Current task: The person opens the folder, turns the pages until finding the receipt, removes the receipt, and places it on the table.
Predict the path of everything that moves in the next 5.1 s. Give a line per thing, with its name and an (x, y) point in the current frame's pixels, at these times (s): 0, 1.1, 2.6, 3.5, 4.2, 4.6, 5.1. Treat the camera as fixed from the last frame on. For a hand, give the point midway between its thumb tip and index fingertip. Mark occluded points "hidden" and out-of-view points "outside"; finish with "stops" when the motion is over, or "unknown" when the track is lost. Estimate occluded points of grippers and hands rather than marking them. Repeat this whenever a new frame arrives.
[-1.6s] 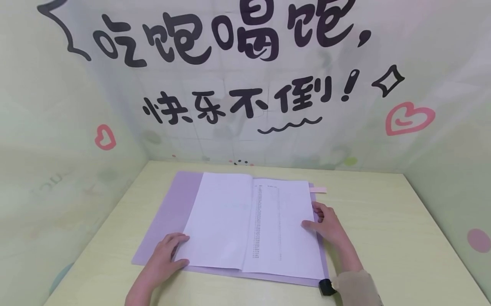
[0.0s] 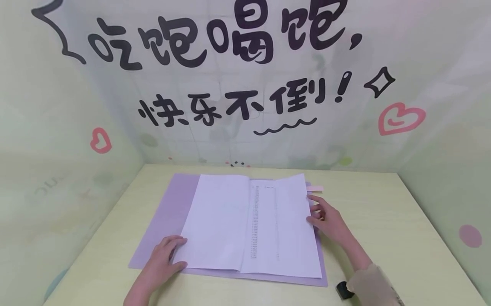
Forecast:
white sheet with printed list: (279, 224) (277, 221) (235, 221) (213, 225) stops
right hand: (301, 208) (293, 194) (218, 172) (191, 186) (188, 201) (187, 209) (187, 209)

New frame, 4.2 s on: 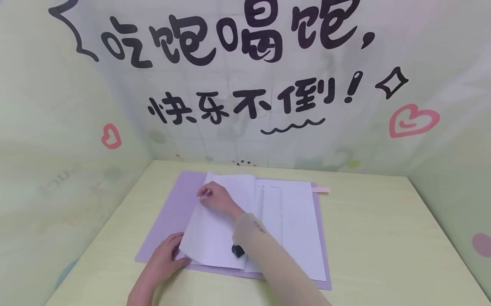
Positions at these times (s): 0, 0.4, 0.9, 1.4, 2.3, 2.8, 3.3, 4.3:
right hand: (194, 198) (193, 206) (193, 207) (193, 206) (200, 196) (222, 184) (259, 181) (300, 197)

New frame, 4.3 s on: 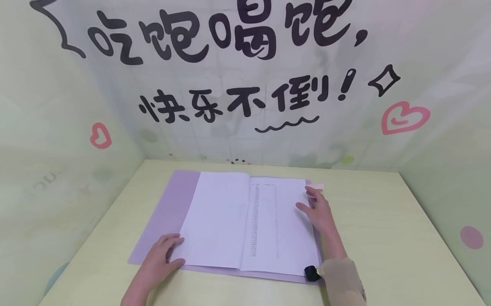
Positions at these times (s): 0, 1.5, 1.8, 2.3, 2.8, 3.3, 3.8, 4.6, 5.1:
right hand: (295, 195) (297, 208) (297, 206) (299, 203) (298, 203) (301, 199) (299, 200) (300, 195) (293, 180)

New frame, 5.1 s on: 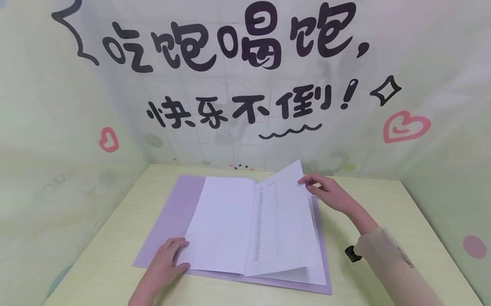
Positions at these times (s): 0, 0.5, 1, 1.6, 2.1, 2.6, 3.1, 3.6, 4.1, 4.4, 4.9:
white sheet with printed list: (282, 223) (270, 220) (252, 220) (234, 221) (226, 224) (217, 222) (217, 225) stops
right hand: (296, 185) (277, 175) (251, 167) (223, 167) (210, 172) (198, 185) (195, 193) (195, 206) stops

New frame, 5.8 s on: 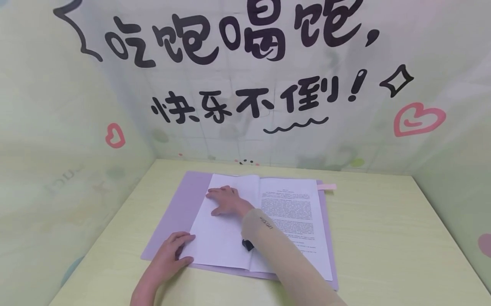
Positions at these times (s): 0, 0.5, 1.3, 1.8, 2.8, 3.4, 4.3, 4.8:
right hand: (202, 204) (203, 203) (204, 195) (238, 176) (306, 191) (307, 201) (307, 198) (309, 196)

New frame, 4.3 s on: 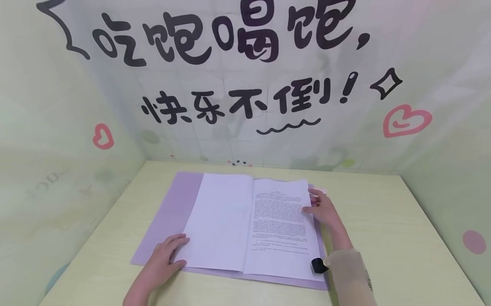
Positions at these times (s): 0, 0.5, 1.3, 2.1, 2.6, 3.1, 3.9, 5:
white sheet with printed paragraphs: (282, 225) (283, 225) (284, 223) (284, 221) (283, 222) (278, 220) (259, 213) (235, 216)
right hand: (300, 199) (302, 196) (303, 195) (304, 190) (302, 192) (298, 183) (266, 162) (220, 160)

